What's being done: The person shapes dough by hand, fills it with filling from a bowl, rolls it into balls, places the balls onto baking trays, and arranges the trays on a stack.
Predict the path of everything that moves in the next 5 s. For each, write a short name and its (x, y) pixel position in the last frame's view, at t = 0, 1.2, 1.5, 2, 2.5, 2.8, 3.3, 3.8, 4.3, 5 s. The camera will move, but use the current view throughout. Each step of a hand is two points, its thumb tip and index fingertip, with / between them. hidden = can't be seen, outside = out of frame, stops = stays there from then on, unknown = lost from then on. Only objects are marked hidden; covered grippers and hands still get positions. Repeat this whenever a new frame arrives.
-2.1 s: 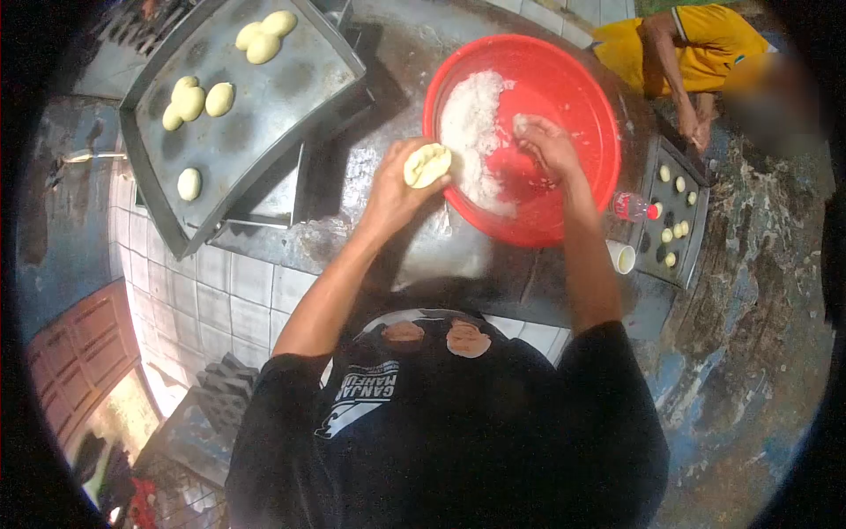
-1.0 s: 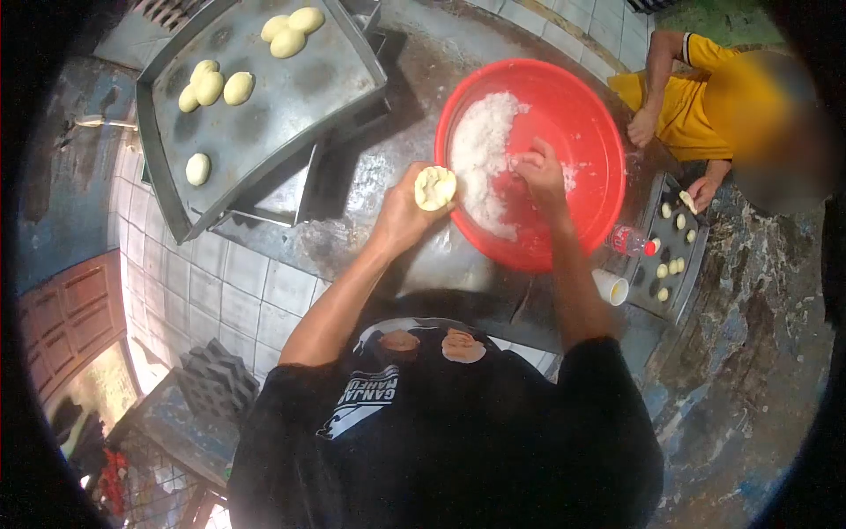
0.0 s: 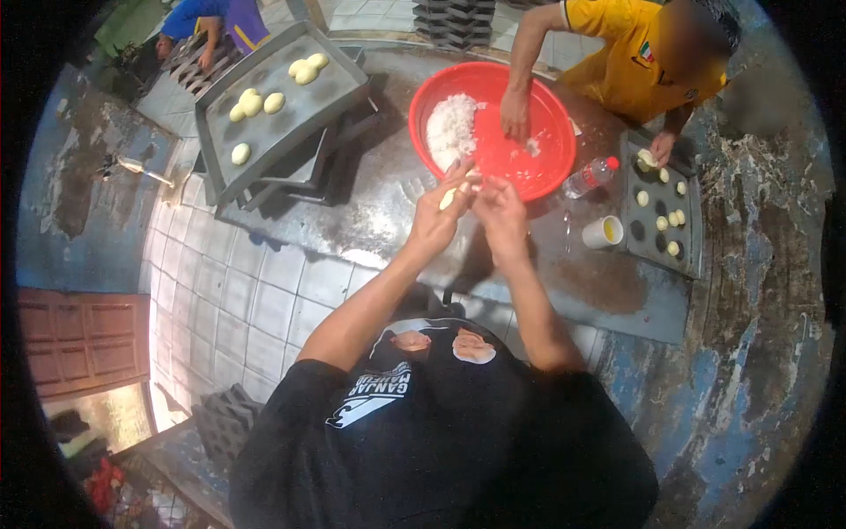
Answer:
pale yellow dough ball: (451, 197) (246, 80) (251, 79) stops
pale yellow dough ball: (274, 103) (274, 103) (274, 103) (274, 103) (317, 169) (409, 221) (419, 236) (399, 168) (411, 156) (463, 200)
left hand: (467, 187)/(470, 175) (215, 157)/(206, 143) (194, 197)/(188, 181) (192, 182)/(188, 170) (274, 157)/(293, 156) (383, 200)/(393, 216) (423, 236)/(424, 219) (406, 160)/(405, 145) (417, 145)/(413, 130) (472, 224)/(465, 187)
right hand: (471, 199)/(479, 181) (236, 81)/(243, 78) (246, 82)/(251, 74) (239, 68)/(247, 68) (275, 170)/(280, 151) (388, 233)/(390, 225) (431, 195)/(429, 185) (525, 146)/(524, 143) (485, 167)/(485, 169) (483, 200)/(498, 171)

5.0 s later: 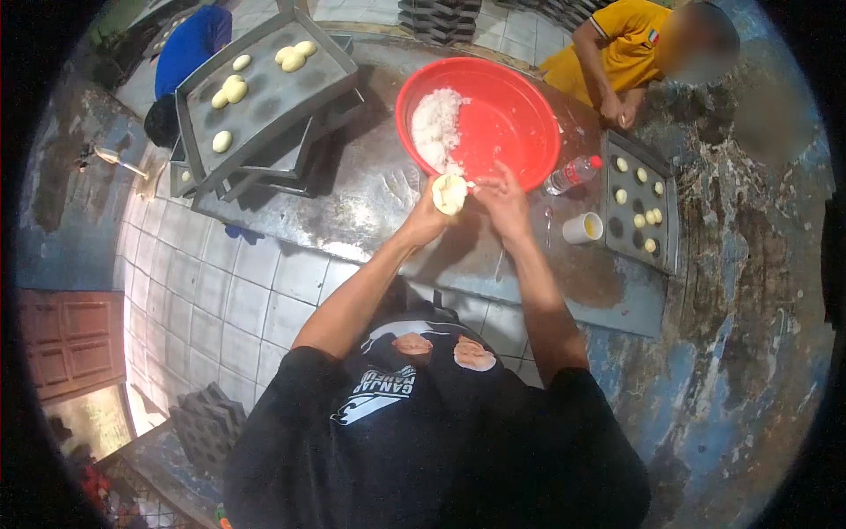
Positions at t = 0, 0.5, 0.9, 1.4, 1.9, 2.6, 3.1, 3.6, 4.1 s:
pale yellow dough ball: (449, 193) (427, 202) (390, 226) (301, 177) (258, 110) stops
pale yellow dough ball: (237, 91) (237, 91) (237, 91) (237, 91) (237, 91) (237, 91) (283, 159) (392, 231) (388, 183)
left hand: (461, 217)/(454, 180) (450, 208)/(452, 202) (415, 232)/(410, 208) (285, 157)/(311, 144) (190, 165)/(193, 152) (170, 157)/(173, 145) (239, 151)/(257, 148) (370, 205)/(378, 209) (400, 194)/(394, 162)
right hand: (473, 193)/(487, 166) (455, 223)/(467, 187) (404, 222)/(399, 206) (303, 162)/(297, 163) (244, 115)/(241, 101) (224, 91)/(237, 90) (242, 164)/(247, 149) (387, 223)/(390, 210) (451, 142)/(462, 121)

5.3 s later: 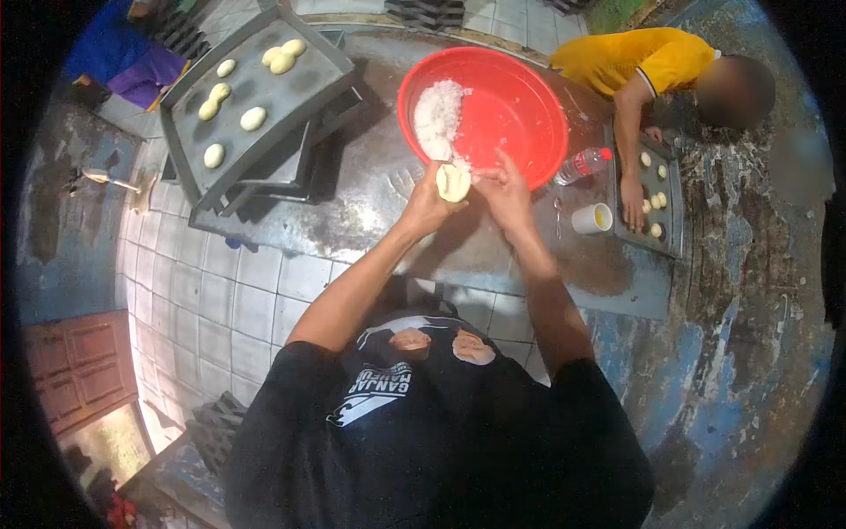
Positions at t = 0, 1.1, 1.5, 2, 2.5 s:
pale yellow dough ball: (452, 183) (334, 240) (199, 180) (203, 103) (189, 101)
left hand: (469, 198)/(454, 172) (353, 217)/(368, 207) (213, 153)/(239, 137) (159, 198)/(156, 186) (183, 129)/(177, 113)
right hand: (473, 186)/(486, 151) (358, 225)/(361, 188) (230, 154)/(227, 161) (228, 99)/(231, 85) (214, 78)/(226, 67)

